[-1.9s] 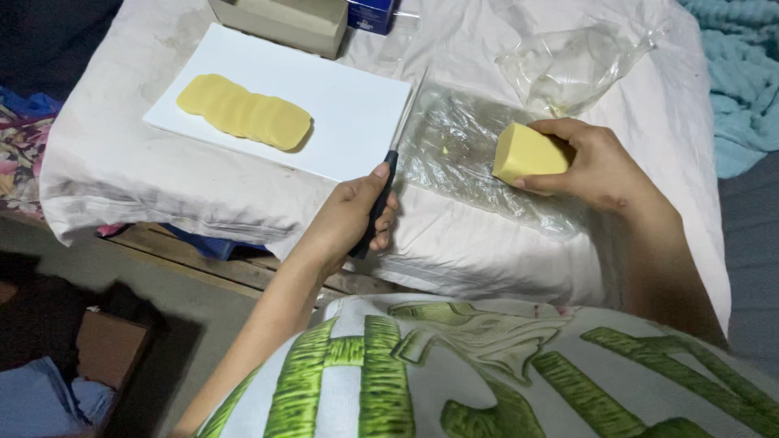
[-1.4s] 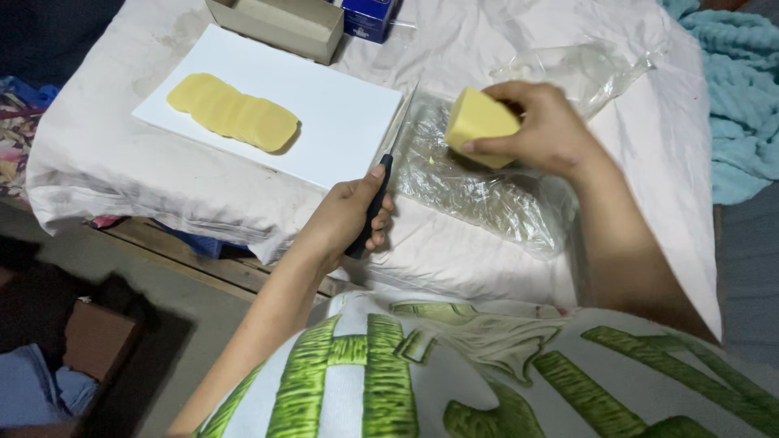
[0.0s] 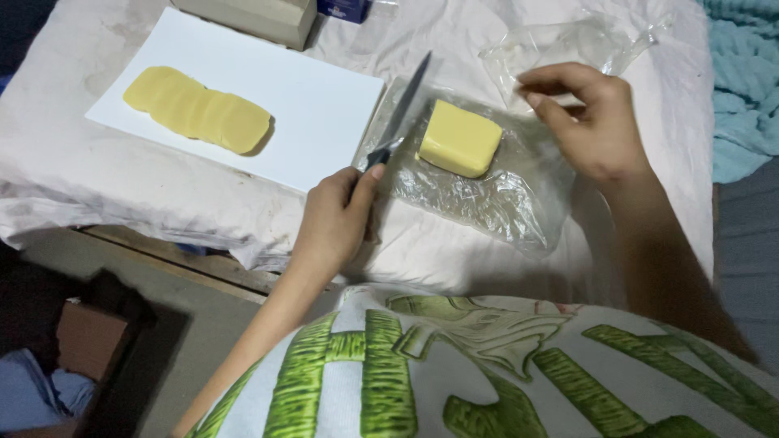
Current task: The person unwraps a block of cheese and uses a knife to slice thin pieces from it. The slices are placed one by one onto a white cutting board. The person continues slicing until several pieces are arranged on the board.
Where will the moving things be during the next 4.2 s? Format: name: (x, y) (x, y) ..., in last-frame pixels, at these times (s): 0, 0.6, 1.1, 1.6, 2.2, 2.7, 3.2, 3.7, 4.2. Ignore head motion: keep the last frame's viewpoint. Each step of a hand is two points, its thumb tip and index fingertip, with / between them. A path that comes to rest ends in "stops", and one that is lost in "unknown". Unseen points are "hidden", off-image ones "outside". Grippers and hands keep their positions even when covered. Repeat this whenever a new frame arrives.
black-handled knife: (386, 144) (361, 149) (361, 150) (381, 147) (398, 155) (414, 160) (417, 155) (419, 157) (420, 163)
yellow cheese block: (460, 139) (450, 171) (470, 151) (456, 153) (445, 153) stops
left hand: (377, 169)/(371, 206) (358, 168)/(360, 209) (356, 169)/(362, 208) (373, 163)/(378, 203) (394, 180)/(376, 213) (407, 177)/(396, 225) (406, 167)/(404, 232) (412, 167)/(403, 231) (413, 173)/(404, 241)
right hand: (534, 100)/(522, 81) (485, 157)/(418, 188) (503, 145)/(429, 133) (469, 183)/(480, 123) (464, 84)/(461, 131) (453, 117)/(443, 145) (458, 115)/(449, 143) (460, 116)/(452, 144) (458, 122)/(451, 148)

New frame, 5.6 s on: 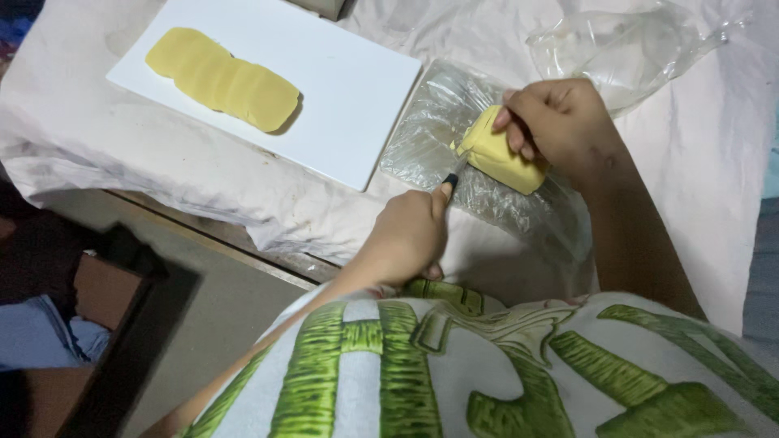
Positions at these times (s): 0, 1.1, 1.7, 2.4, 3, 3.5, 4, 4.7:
black-handled knife: (456, 173) (366, 222) (252, 202) (120, 144) (140, 115) (229, 114) (338, 135) (422, 148)
yellow cheese block: (504, 153) (515, 172) stops
thin yellow cheese slice: (476, 130) (455, 158) (319, 80) (205, 38) (152, 15) stops
left hand: (447, 185)/(435, 239) (346, 236)/(365, 286) (233, 219)/(280, 258) (99, 167)/(151, 210) (132, 142)/(172, 199) (231, 145)/(217, 177) (332, 158)/(316, 183) (413, 162)/(400, 200)
right hand: (514, 98)/(503, 130) (463, 159)/(446, 137) (329, 63)/(323, 44) (208, 23)/(201, 4) outside/(228, 32) (303, 54)/(299, 54) (400, 88)/(393, 92) (469, 91)/(456, 110)

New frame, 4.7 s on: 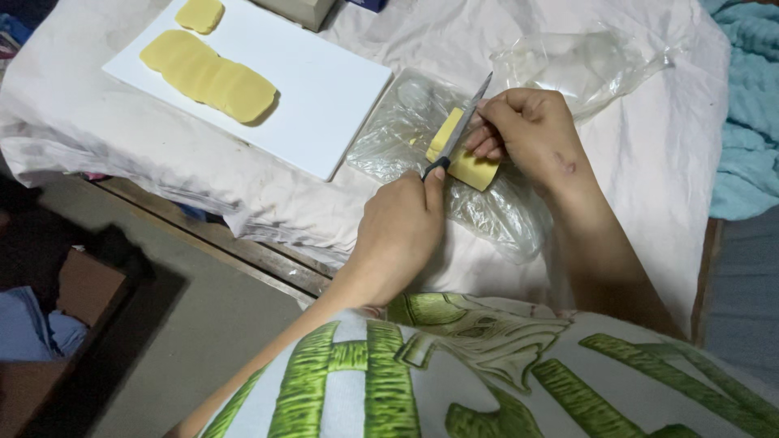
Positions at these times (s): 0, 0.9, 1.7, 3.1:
black-handled knife: (446, 156) (448, 158) (446, 163) (442, 175)
yellow cheese block: (465, 153) (477, 159) (481, 161) (486, 158)
left hand: (439, 169)/(423, 204) (436, 170)/(428, 217) (435, 172)/(428, 223) (435, 181)/(421, 241)
right hand: (487, 103)/(474, 120) (486, 110)/(476, 131) (488, 114)/(479, 138) (486, 121)/(486, 147)

